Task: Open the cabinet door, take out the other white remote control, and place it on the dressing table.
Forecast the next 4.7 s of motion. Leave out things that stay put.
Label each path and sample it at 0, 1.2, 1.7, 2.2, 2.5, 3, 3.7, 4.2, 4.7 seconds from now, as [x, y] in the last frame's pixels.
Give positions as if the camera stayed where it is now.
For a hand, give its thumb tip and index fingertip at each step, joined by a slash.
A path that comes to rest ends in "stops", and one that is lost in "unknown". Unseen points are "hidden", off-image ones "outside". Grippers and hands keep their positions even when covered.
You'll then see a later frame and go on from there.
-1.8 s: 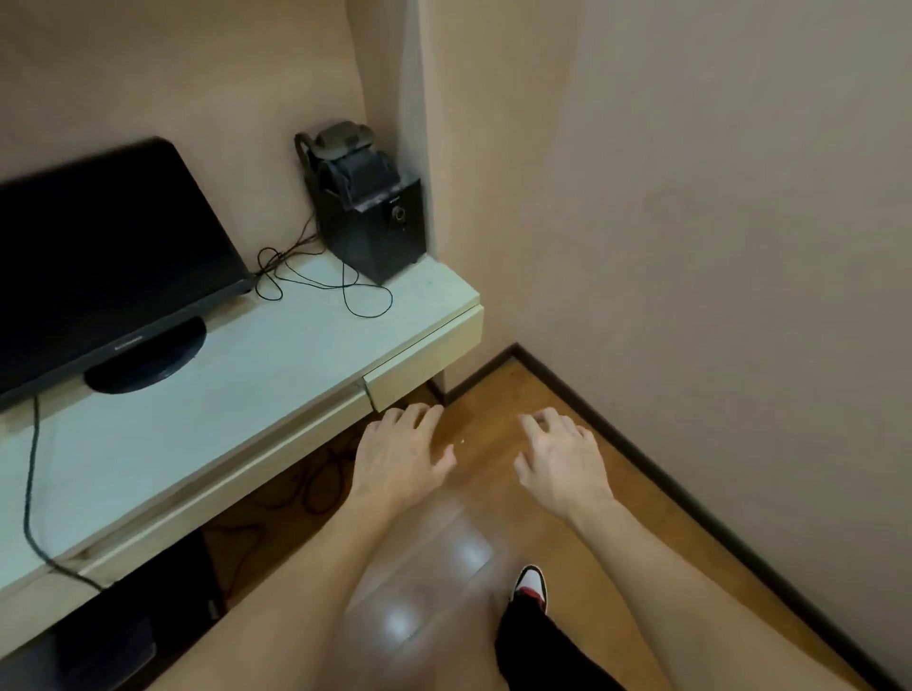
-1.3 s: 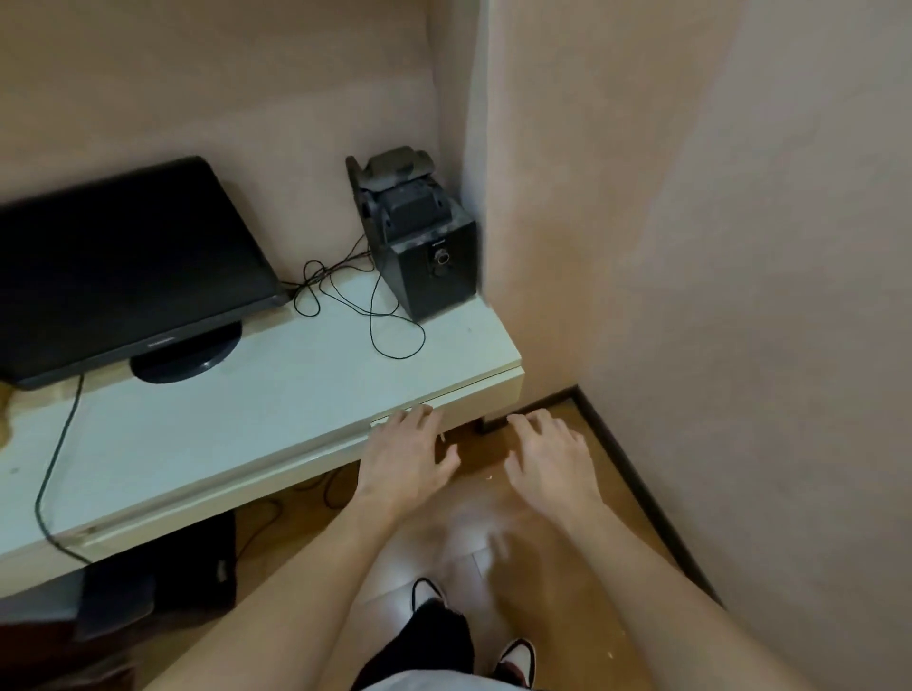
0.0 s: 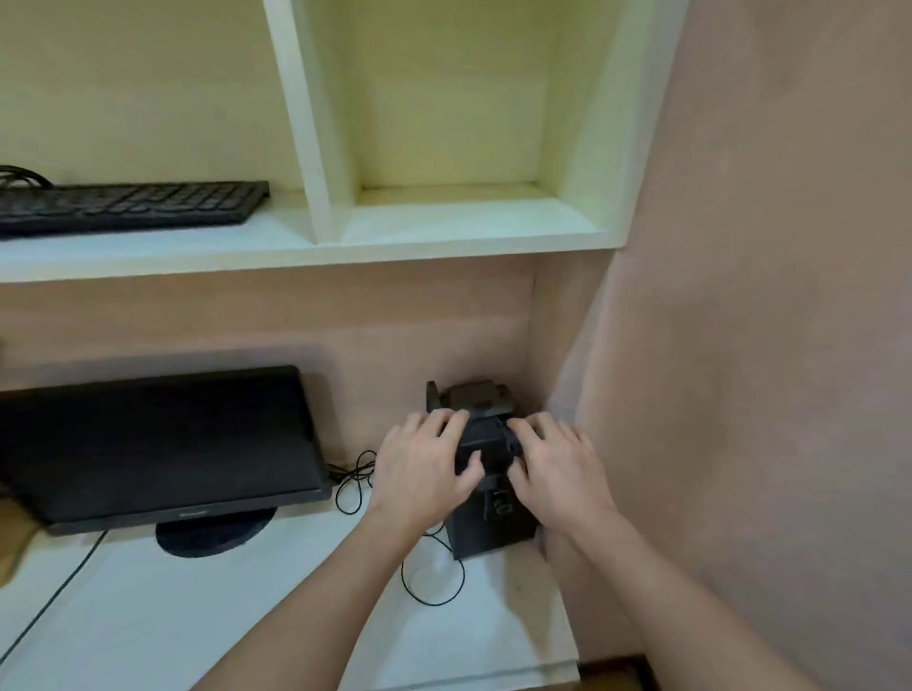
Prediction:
white remote control with orange-red keypad: hidden hidden hidden outside outside [472, 234] [439, 485] [321, 502] outside
left hand: [475, 458]/[459, 427] outside outside outside outside [444, 217]/[463, 226] [419, 471]/[436, 472] [298, 487]/[323, 488] outside
right hand: [517, 467]/[516, 434] outside outside outside outside [504, 307]/[499, 207] [459, 486]/[445, 499] [339, 494]/[329, 515] [137, 684]/outside

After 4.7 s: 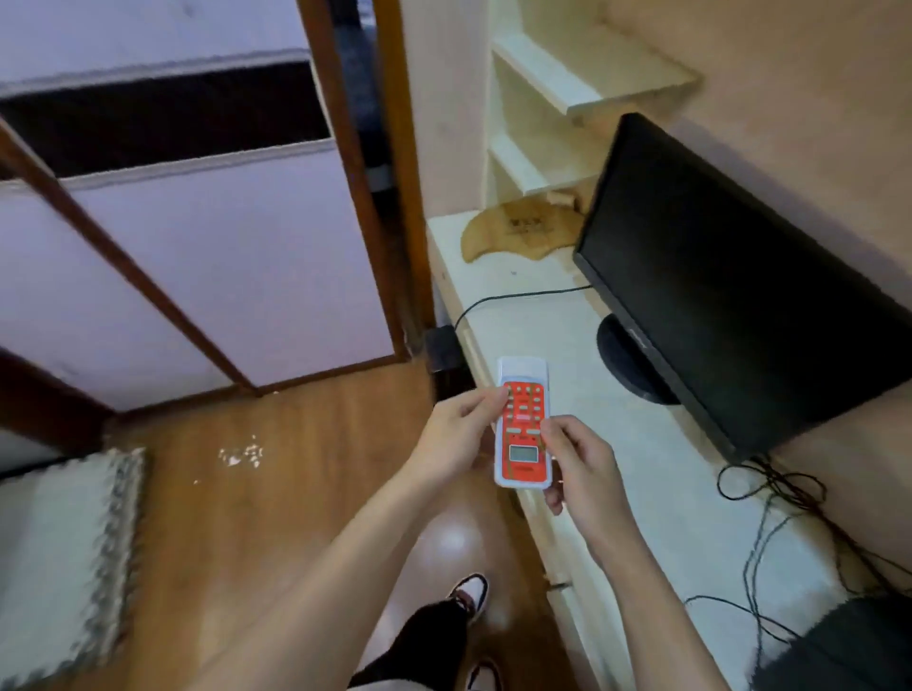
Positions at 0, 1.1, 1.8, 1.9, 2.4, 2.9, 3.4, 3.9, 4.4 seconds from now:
white remote control with orange-red keypad: [523, 422] outside outside outside outside outside outside outside outside
left hand: [505, 389]/[525, 403] outside outside outside outside outside outside outside outside
right hand: [542, 424]/[530, 446] outside outside outside outside outside outside outside outside

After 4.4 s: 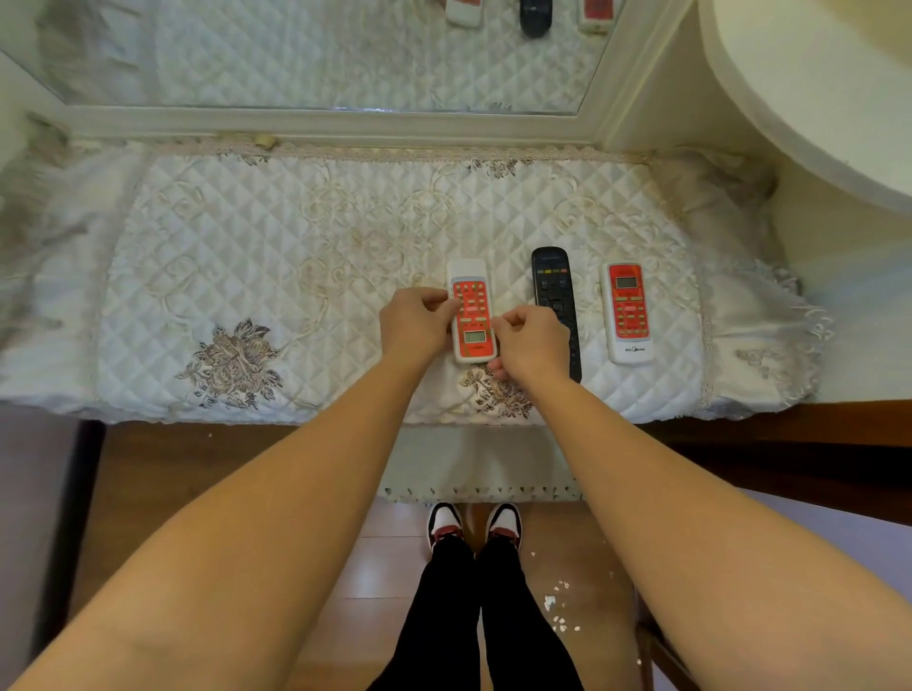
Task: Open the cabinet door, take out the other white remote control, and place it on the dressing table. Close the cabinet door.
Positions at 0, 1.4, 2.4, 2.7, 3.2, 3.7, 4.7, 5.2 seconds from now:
white remote control with orange-red keypad: [472, 311] [463, 376] hidden hidden hidden hidden hidden hidden
left hand: [456, 300]/[450, 297] [371, 523]/[330, 460] outside outside outside outside unknown
right hand: [497, 319]/[493, 334] [443, 511]/[439, 461] outside outside outside outside unknown

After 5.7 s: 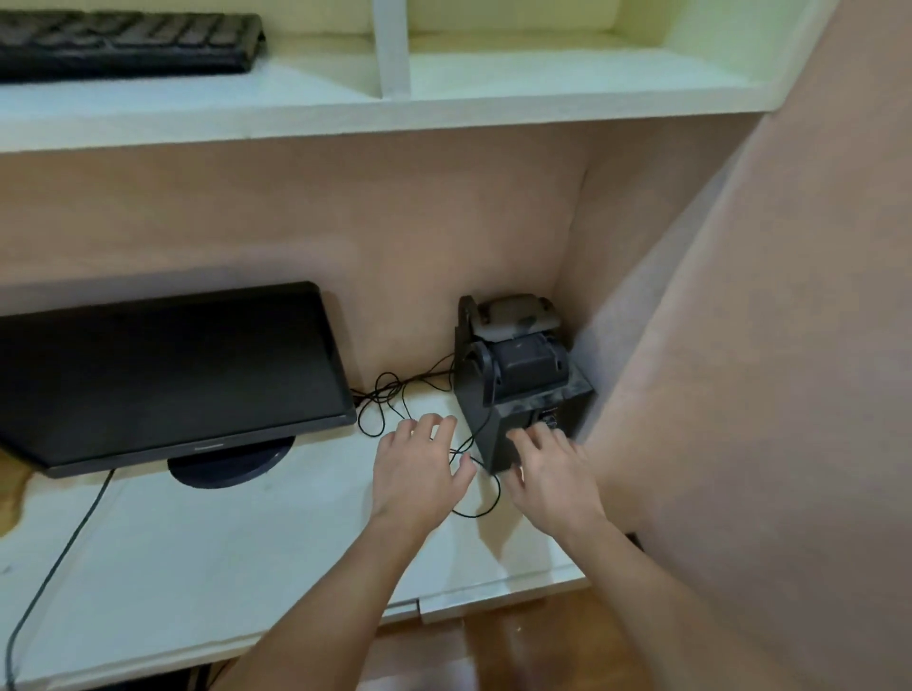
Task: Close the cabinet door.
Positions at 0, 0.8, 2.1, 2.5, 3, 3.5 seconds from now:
left hand: [463, 456]/[447, 435] [612, 197]/[587, 108] unknown
right hand: [513, 476]/[515, 444] [631, 200]/[646, 125] unknown

